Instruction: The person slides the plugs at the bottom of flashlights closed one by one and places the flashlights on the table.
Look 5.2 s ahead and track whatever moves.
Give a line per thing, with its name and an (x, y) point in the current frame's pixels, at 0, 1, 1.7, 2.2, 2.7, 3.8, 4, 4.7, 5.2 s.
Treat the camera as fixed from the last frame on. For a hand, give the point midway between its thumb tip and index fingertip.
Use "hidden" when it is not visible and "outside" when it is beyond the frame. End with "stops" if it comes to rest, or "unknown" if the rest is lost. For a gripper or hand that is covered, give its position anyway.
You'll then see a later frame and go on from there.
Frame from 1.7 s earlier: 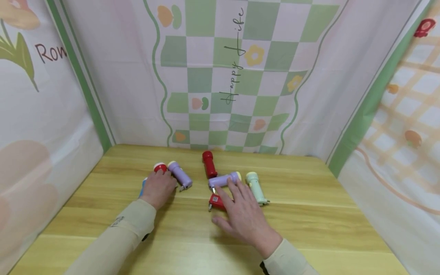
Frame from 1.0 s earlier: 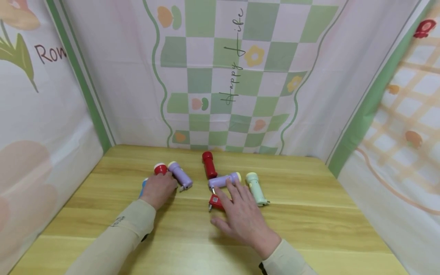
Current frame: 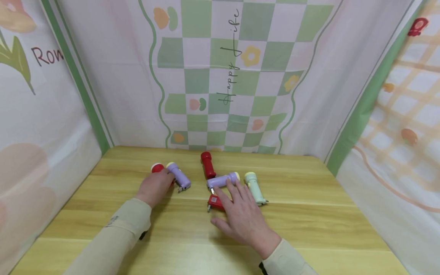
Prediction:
red flashlight with white rim: (162, 173) (166, 172) (172, 174) (177, 176) (186, 186) (202, 207) (203, 209) stops
left hand: (180, 183) (178, 171) (183, 177) (190, 180) (199, 188) (215, 202) (215, 204) (217, 202) (221, 199)
right hand: (223, 203) (223, 203) (222, 202) (222, 201) (221, 199) (220, 197) (220, 196) stops

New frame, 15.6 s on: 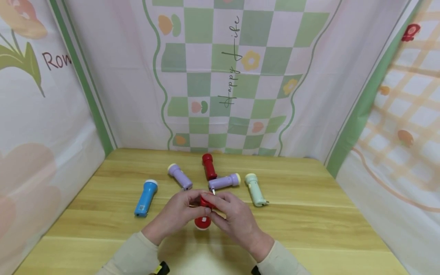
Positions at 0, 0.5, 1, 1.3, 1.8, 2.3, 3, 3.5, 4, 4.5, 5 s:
red flashlight with white rim: (204, 212) (204, 212) (205, 208) (205, 208) (205, 208) (206, 207) (206, 205) (206, 205) (200, 203) (196, 198) (191, 198)
left hand: (222, 203) (221, 202) (220, 201) (220, 201) (220, 201) (221, 204) (220, 205) (218, 199) (213, 195) (210, 195) (206, 196)
right hand: (214, 204) (216, 199) (217, 198) (217, 198) (218, 198) (217, 201) (217, 203) (215, 205) (216, 204) (220, 202) (225, 200)

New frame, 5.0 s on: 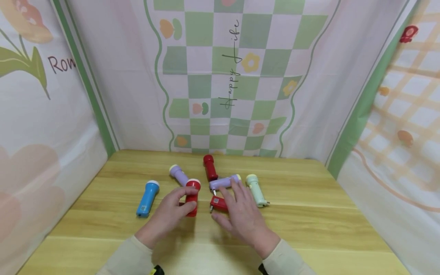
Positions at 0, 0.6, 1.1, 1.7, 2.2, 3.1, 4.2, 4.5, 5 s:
red flashlight with white rim: (192, 198) (183, 198) (174, 199) (172, 198) (169, 197) (164, 196) (162, 195) (162, 188) (162, 188)
left hand: (206, 196) (196, 197) (189, 200) (187, 201) (186, 202) (178, 204) (177, 202) (180, 192) (189, 181)

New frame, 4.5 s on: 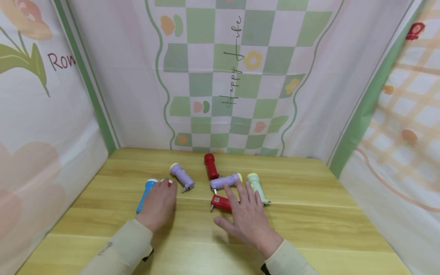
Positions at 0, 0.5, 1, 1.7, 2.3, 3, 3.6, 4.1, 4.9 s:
purple flashlight with yellow rim: (182, 176) (182, 176) (182, 176) (182, 176) (182, 176) (187, 179) (188, 180) (192, 185) (197, 185)
left hand: (180, 191) (190, 179) (193, 179) (195, 182) (195, 185) (198, 187) (199, 188) (204, 191) (208, 189)

